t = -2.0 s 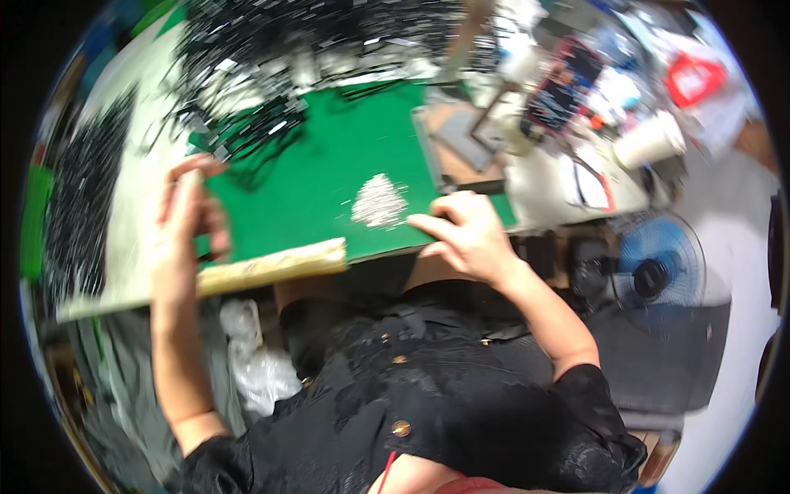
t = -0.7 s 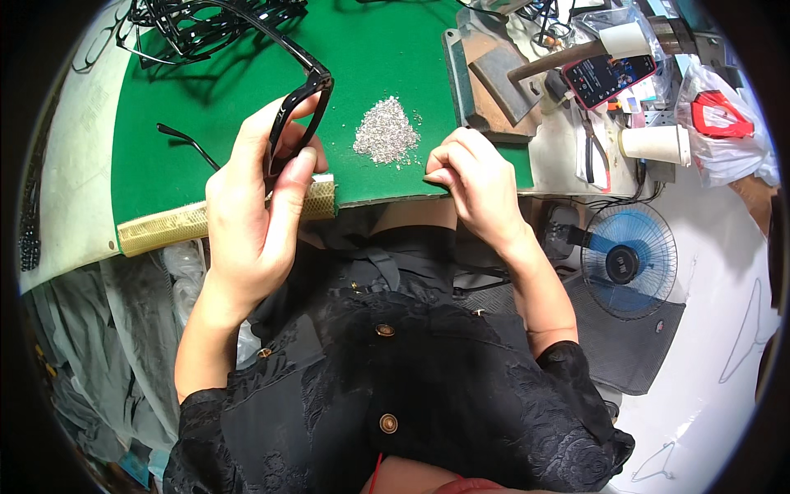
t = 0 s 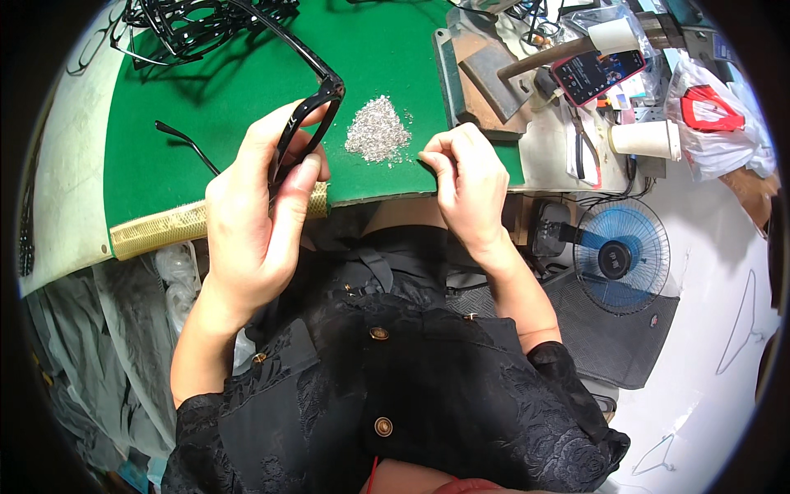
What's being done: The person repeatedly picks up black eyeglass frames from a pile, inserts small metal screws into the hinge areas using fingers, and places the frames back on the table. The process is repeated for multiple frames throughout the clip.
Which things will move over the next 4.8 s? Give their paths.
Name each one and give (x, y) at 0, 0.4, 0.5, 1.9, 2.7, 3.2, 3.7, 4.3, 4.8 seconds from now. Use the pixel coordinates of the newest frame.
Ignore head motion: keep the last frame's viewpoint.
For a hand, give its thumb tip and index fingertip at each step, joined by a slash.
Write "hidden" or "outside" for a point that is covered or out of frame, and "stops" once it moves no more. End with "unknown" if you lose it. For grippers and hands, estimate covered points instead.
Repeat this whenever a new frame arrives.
black eyeglass frame: (289, 151) (288, 156) (282, 142) (505, 218) (509, 221) (508, 224) (508, 221) (511, 228) (507, 220)
left hand: (304, 160)/(309, 100) (309, 160)/(317, 99) (313, 157)/(319, 91) (508, 270)/(515, 198) (530, 269)/(529, 195) (524, 271)/(530, 198) (516, 272)/(524, 198) (528, 276)/(533, 207) (527, 267)/(529, 196)
right hand: (430, 152)/(437, 153) (421, 151)/(433, 150) (422, 154)/(433, 153) (553, 163)/(539, 159) (572, 169)/(545, 158) (574, 175)/(548, 162) (569, 170)/(548, 158) (564, 175)/(553, 171) (582, 167)/(555, 157)

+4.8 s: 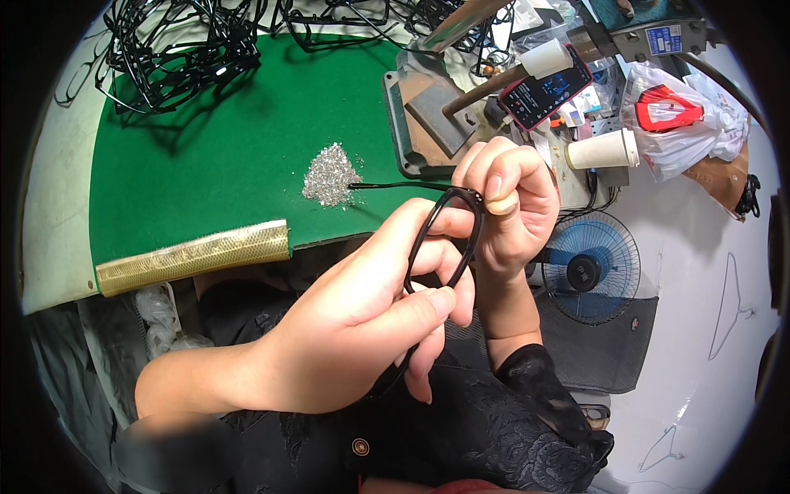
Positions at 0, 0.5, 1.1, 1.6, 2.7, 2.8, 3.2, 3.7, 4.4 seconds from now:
black eyeglass frame: (438, 253) (436, 254) (433, 252) (435, 252) (420, 249) (414, 247) (412, 247) (416, 250) (461, 212)
left hand: (454, 294)/(462, 228) (446, 297)/(461, 230) (447, 294)/(458, 227) (442, 298)/(454, 228) (439, 290)/(450, 222) (436, 290)/(447, 222) (432, 289)/(441, 228) (444, 292)/(448, 227) (495, 227)/(486, 184)
right hand: (505, 196)/(485, 189) (485, 201)/(475, 193) (487, 188)/(480, 185) (482, 194)/(479, 186) (450, 203)/(465, 194) (446, 205)/(462, 196) (435, 207)/(458, 195) (444, 209)/(470, 195) (505, 175)/(521, 158)

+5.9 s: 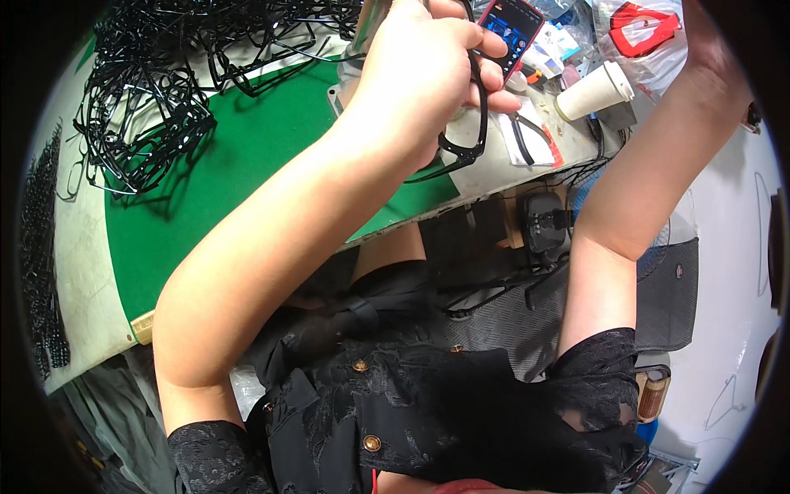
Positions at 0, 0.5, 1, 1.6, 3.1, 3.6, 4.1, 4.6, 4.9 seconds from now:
black eyeglass frame: (474, 105) (449, 44) (423, 35) (307, 166) (162, 315) (153, 280) (182, 249) (195, 246) (199, 247)
left hand: (469, 33)/(458, 29) (475, 37)/(456, 38) (439, 39)/(426, 27) (320, 185)/(317, 147) (95, 291)/(118, 319) (159, 268)/(155, 196) (197, 246)/(189, 176) (214, 248)/(196, 181) (215, 247)/(194, 180)

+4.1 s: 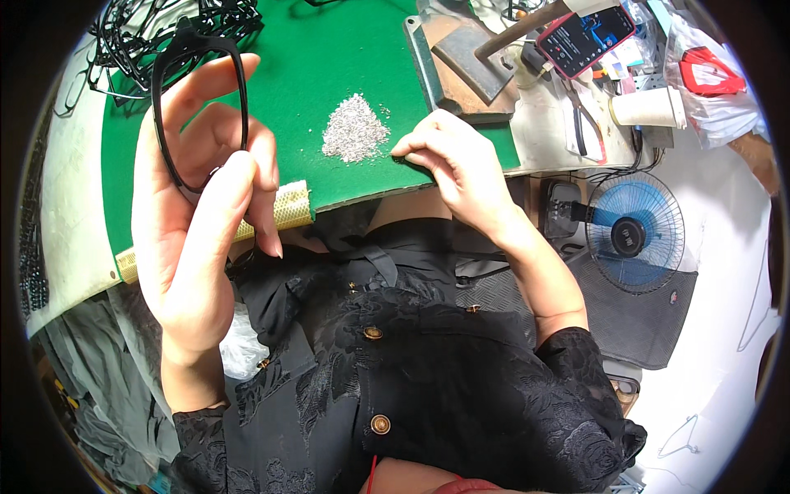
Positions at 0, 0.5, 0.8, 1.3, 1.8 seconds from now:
black eyeglass frame: (207, 161) (227, 159) (233, 162) (239, 162) (246, 164)
left hand: (237, 158)/(239, 60) (256, 166)/(247, 69) (259, 164)/(245, 67) (264, 170)/(249, 76) (269, 176)/(257, 80)
right hand: (413, 158)/(410, 151) (407, 164)/(416, 155) (416, 158)/(416, 155) (405, 165)/(410, 156) (400, 168)/(407, 158)

